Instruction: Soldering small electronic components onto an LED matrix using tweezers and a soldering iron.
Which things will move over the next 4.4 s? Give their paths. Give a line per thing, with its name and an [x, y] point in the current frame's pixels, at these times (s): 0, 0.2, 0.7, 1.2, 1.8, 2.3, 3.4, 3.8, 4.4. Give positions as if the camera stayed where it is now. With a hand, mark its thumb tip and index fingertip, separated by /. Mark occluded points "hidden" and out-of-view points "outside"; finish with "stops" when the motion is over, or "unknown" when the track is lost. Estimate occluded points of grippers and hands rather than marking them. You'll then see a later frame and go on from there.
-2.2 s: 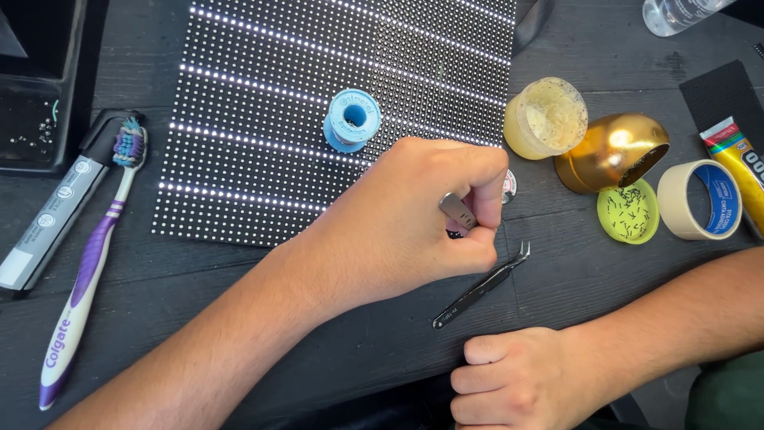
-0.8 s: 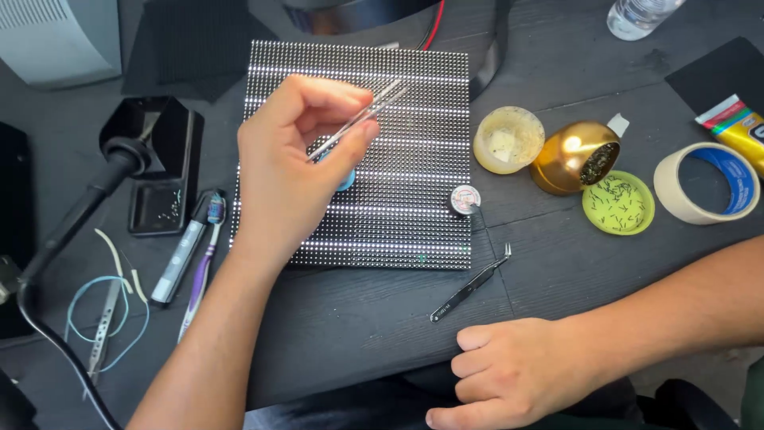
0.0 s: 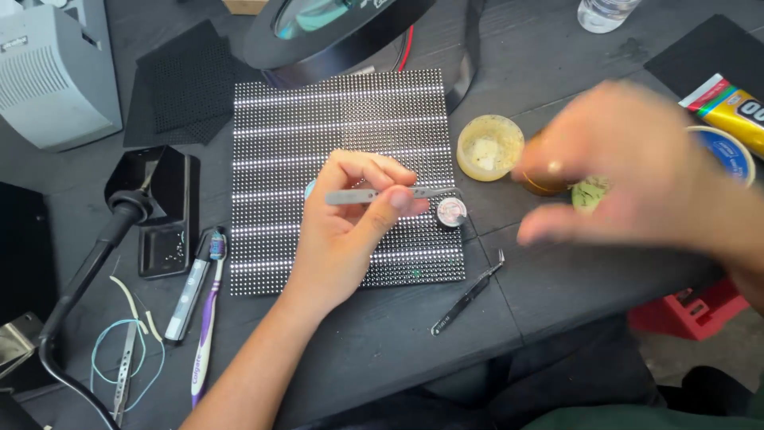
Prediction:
silver perforated tweezers: [389, 195] [391, 188] [396, 186] [405, 196] [425, 216] [422, 209] [481, 240] stops
gold soldering tip cleaner with brass wool: [547, 165] [547, 165] [548, 200] [531, 211] [536, 196] [557, 105] stops
round jar of yellowish flux: [489, 148] [489, 148] [489, 148] [489, 148] [489, 148] [489, 148] [507, 230] stops
left hand: [404, 194]/[388, 187] [408, 198]/[390, 180] [406, 187]/[406, 178] [415, 196]/[425, 185] [435, 209]/[440, 191] [431, 209]/[436, 191] [475, 236]/[487, 223] stops
right hand: [518, 238]/[542, 184] [563, 212]/[540, 104] [543, 254]/[532, 156] [535, 268]/[510, 164] [532, 229]/[526, 159] [511, 167]/[520, 86] [502, 280]/[499, 180] stops

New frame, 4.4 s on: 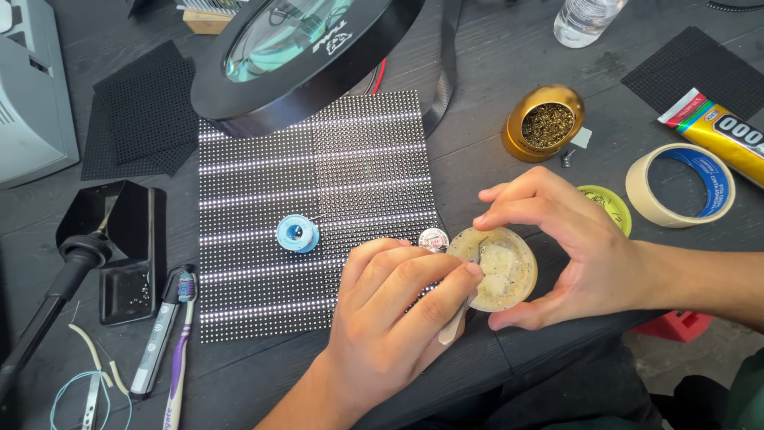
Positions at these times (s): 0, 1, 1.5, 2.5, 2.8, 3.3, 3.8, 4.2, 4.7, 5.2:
silver perforated tweezers: [466, 293] [466, 292] [464, 293] [378, 246] [346, 237] [389, 254] [395, 257] [393, 256] [392, 255] [384, 250]
round jar of yellowish flux: [493, 268] [493, 270] [493, 270] [494, 229] [488, 216] [476, 200] stops
left hand: [463, 298]/[471, 278] [466, 296]/[472, 279] [464, 296]/[470, 279] [368, 262]/[383, 245] [343, 241]/[359, 234] [386, 264]/[401, 264] [394, 264]/[408, 263] [394, 267]/[404, 266] [392, 269]/[401, 269] [385, 259]/[400, 258]
right hand: [492, 330]/[484, 223] [491, 331]/[485, 228] [491, 332]/[484, 227] [489, 274]/[489, 186] [499, 252]/[477, 181] [490, 296]/[473, 268] [462, 321]/[438, 259] [463, 348]/[426, 287] [460, 354]/[423, 292] [468, 357]/[444, 291]

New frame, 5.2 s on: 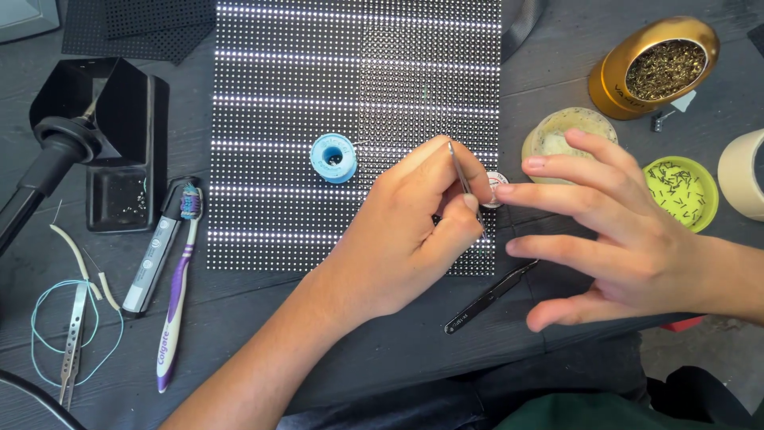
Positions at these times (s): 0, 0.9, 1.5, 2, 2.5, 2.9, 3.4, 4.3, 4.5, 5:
silver perforated tweezers: [466, 188] [478, 194] [476, 196] [477, 196] [476, 195] [476, 193] [471, 189] [514, 180] [512, 179] [502, 171]
round jar of yellowish flux: [569, 147] [569, 147] [569, 147] [569, 147] [569, 147] [569, 147] [569, 147] [601, 179] [608, 178] [607, 179]
left hand: [467, 199]/[484, 201] [475, 205]/[491, 207] [472, 210]/[489, 212] [471, 208]/[488, 210] [471, 211]/[489, 213] [467, 211]/[486, 212] [466, 201]/[489, 204] [512, 192]/[535, 170] [504, 185]/[532, 172] [498, 179]/[517, 161]
right hand: [532, 328]/[514, 249] [522, 297]/[524, 242] [522, 292]/[522, 244] [520, 296]/[514, 245] [521, 295]/[515, 244] [520, 295]/[519, 244] [524, 287]/[523, 244] [567, 215]/[625, 122] [575, 214]/[632, 124] [575, 219]/[623, 133]

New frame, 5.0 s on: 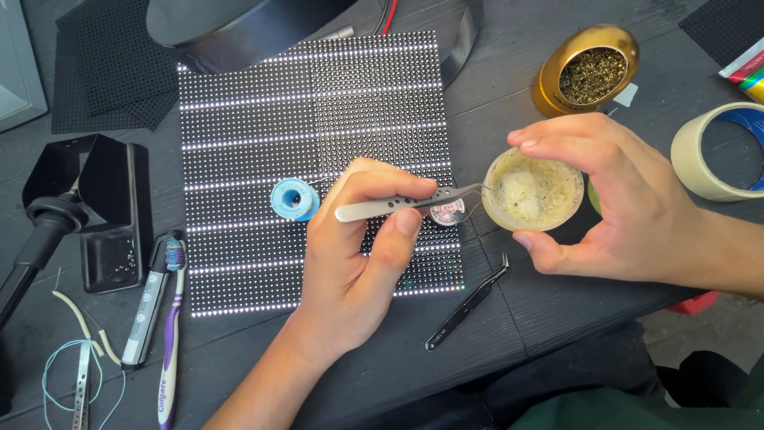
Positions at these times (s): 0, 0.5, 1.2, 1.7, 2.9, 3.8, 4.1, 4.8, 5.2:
silver perforated tweezers: [412, 202] [399, 196] [410, 210] [488, 274] [490, 262] [445, 231] [406, 213] [417, 211] [421, 206]
round jar of yellowish flux: [532, 189] [527, 188] [525, 190] [518, 230] [518, 241] [522, 207] [520, 189] [493, 174] [493, 174]
left hand: [406, 211]/[428, 189] [399, 195]/[416, 187] [412, 213]/[418, 200] [489, 255]/[493, 254] [489, 254]/[498, 244] [452, 239]/[457, 221] [412, 213]/[416, 209] [424, 220]/[406, 127] [428, 216]/[420, 130]
right hand: [514, 228]/[534, 147] [506, 225]/[528, 159] [503, 228]/[528, 159] [489, 280]/[534, 187] [497, 302]/[528, 202] [503, 250]/[521, 167] [511, 218]/[513, 148] [498, 300]/[484, 273] [494, 302]/[480, 270]

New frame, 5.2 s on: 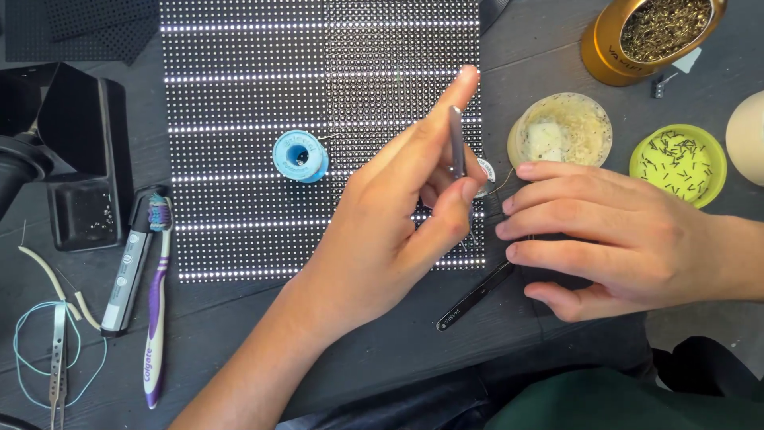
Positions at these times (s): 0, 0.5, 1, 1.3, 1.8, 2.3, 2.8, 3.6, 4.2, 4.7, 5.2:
silver perforated tweezers: [461, 173] [470, 172] [476, 168] [480, 164] [450, 151] [471, 169] [469, 173] stops
left hand: [468, 186]/[469, 77] [481, 190]/[492, 100] [480, 189]/[496, 104] [478, 185]/[496, 111] [459, 167]/[467, 145] [472, 178]/[482, 148] [471, 179]/[483, 160] [471, 183]/[484, 163] stops
right hand: [527, 288]/[514, 252] [523, 289]/[513, 256] [520, 303]/[507, 264] [519, 295]/[503, 259] [533, 293]/[525, 255] [535, 276]/[533, 249] stops

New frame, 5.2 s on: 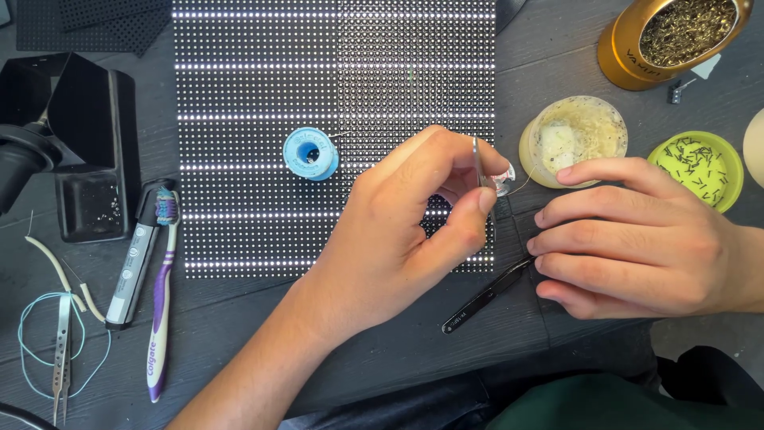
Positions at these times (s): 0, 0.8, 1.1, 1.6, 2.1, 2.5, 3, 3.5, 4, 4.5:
silver perforated tweezers: [481, 184] [483, 184] [481, 183] [482, 183] [482, 182] [480, 180] [455, 156] [390, 150] [427, 146] [701, 258]
gold soldering tip cleaner with brass wool: [672, 36] [672, 36] [672, 36] [672, 36] [672, 36] [672, 36] [672, 36] [672, 36] [672, 36] [741, 101]
left hand: [484, 195]/[497, 175] [487, 195]/[500, 175] [487, 196]/[499, 175] [486, 195]/[500, 173] [487, 192]/[499, 169] [485, 192]/[498, 165] [460, 169]/[457, 157] [398, 153]/[394, 152] [423, 165]/[439, 135] [593, 303]/[703, 303]
right hand: [540, 287]/[544, 259] [540, 287]/[544, 259] [540, 286]/[544, 259] [540, 286]/[544, 259] [540, 287]/[544, 259] [540, 286]/[545, 260] [542, 287]/[546, 260] [567, 214]/[578, 185] [684, 68]/outside [637, 154]/outside

